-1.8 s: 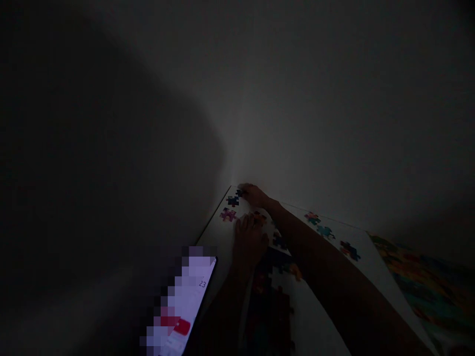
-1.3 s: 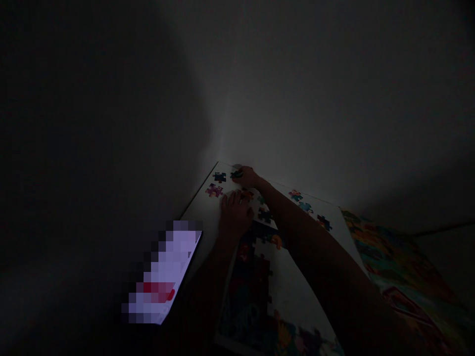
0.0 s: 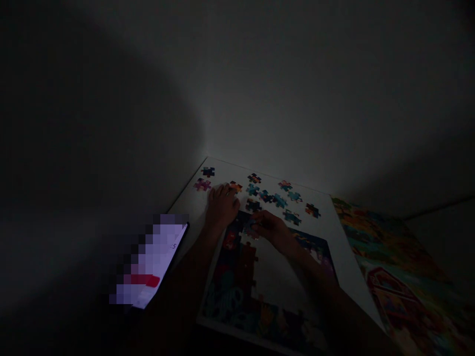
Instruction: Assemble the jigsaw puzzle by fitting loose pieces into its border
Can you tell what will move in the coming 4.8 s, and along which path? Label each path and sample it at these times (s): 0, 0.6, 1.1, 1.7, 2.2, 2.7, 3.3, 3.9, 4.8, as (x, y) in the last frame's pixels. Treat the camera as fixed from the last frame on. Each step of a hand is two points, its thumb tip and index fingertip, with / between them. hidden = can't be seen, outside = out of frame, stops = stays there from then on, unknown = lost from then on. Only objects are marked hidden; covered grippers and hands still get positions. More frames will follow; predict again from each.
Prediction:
dark blue-green puzzle piece: (252, 222) (248, 231) (248, 231) (248, 230) (246, 228) (244, 230) (244, 230) (244, 229) (249, 230)
left hand: (235, 199)/(236, 190) (236, 200)/(237, 191) (235, 199)/(237, 190) (227, 219)/(226, 207) (218, 232)/(207, 216) (234, 239)/(239, 228) (233, 241)/(239, 233) stops
right hand: (251, 227)/(252, 219) (249, 235)/(247, 227) (249, 235)/(245, 227) (249, 235)/(244, 229) (249, 234)/(244, 228) (249, 234)/(244, 230) (249, 235)/(244, 229) (248, 236)/(242, 230) (255, 231)/(254, 232)

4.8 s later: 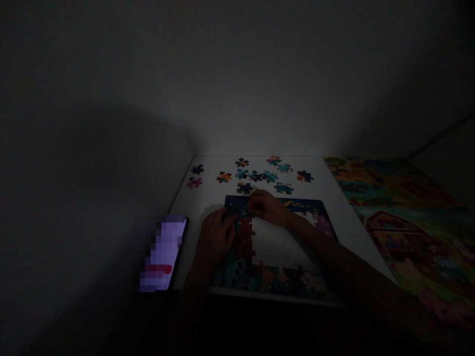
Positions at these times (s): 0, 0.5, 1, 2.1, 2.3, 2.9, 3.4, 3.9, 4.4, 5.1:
left hand: (231, 225)/(236, 216) (235, 223)/(238, 216) (245, 225)/(247, 213) (241, 225)/(247, 213) (241, 226)/(245, 215) (242, 224)/(244, 214) (241, 225)/(244, 213) (239, 225)/(243, 215) (238, 227)/(244, 219) (242, 228)/(248, 221)
right hand: (248, 210)/(248, 211) (252, 209)/(249, 211) (254, 205)/(247, 208) (252, 205)/(246, 209) (251, 205)/(246, 208) (285, 177)/(278, 175) (306, 174)/(304, 171) (304, 175)/(302, 173) (299, 174)/(296, 172) (243, 174)/(237, 174)

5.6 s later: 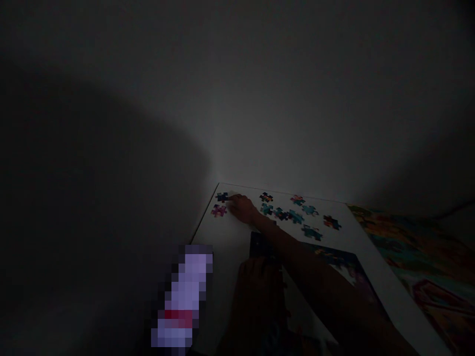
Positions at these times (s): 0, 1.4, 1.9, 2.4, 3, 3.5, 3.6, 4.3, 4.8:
teal puzzle piece: (312, 232) (312, 232) (312, 232) (312, 232) (312, 232) (315, 228) (318, 226) stops
right hand: (229, 207)/(227, 200) (315, 221)/(307, 217) (320, 219)/(312, 217) (349, 218)/(341, 214) (316, 231)/(312, 224) (314, 234)/(319, 228) (317, 231)/(323, 227) (327, 229)/(332, 226) (328, 234)/(331, 224)

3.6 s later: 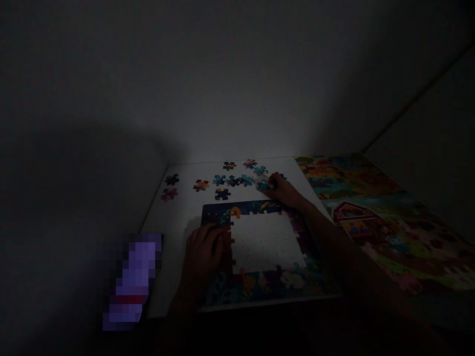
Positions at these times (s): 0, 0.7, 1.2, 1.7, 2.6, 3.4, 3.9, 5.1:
orange puzzle piece: (201, 185) (201, 185) (201, 185) (201, 185) (201, 185) (201, 186) (227, 193) (238, 257)
left hand: (218, 237)/(223, 230) (218, 237)/(222, 230) (218, 237)/(222, 230) (217, 238)/(224, 230) (222, 248)/(225, 228) stops
right hand: (262, 190)/(269, 185) (267, 187)/(273, 182) (268, 190)/(272, 180) (266, 188)/(270, 179) (257, 189)/(252, 184) (199, 191)/(206, 185) (225, 191)/(233, 188) (241, 259)/(230, 259)

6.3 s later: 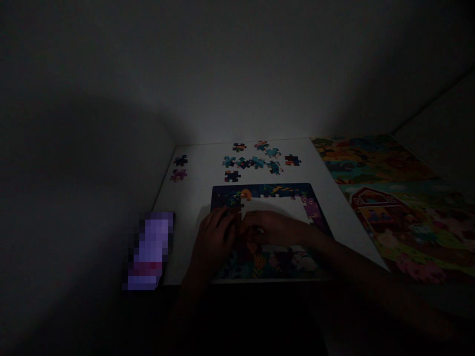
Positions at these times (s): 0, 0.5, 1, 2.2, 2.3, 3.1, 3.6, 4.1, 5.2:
navy and orange puzzle piece: (292, 160) (292, 160) (292, 160) (292, 160) (291, 160) (291, 160) (253, 212) (250, 219) (249, 220)
left hand: (231, 226)/(235, 213) (231, 227)/(235, 214) (232, 226)/(235, 214) (230, 223)/(234, 215) (231, 222)/(234, 216) (233, 183)/(233, 187) (236, 179)/(236, 181) stops
right hand: (250, 239)/(242, 241) (249, 240)/(243, 243) (248, 237)/(244, 239) (295, 162)/(298, 155) (290, 162)/(296, 154) (290, 162)/(296, 157) (257, 210)/(246, 202) (251, 221)/(239, 215) (251, 224)/(236, 217)

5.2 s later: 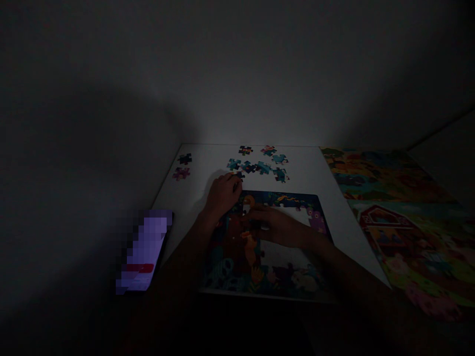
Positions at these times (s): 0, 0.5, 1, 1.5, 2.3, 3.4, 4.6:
left hand: (240, 183)/(241, 185) (240, 183)/(240, 185) (240, 183)/(240, 185) (241, 183)/(241, 186) (241, 226)/(244, 209) (245, 265)/(250, 244) (252, 278)/(253, 265)
right hand: (252, 233)/(237, 223) (249, 234)/(238, 224) (248, 234)/(237, 226) (248, 234)/(242, 226) (248, 229)/(251, 223) (278, 179)/(279, 167) (280, 178)/(283, 171)

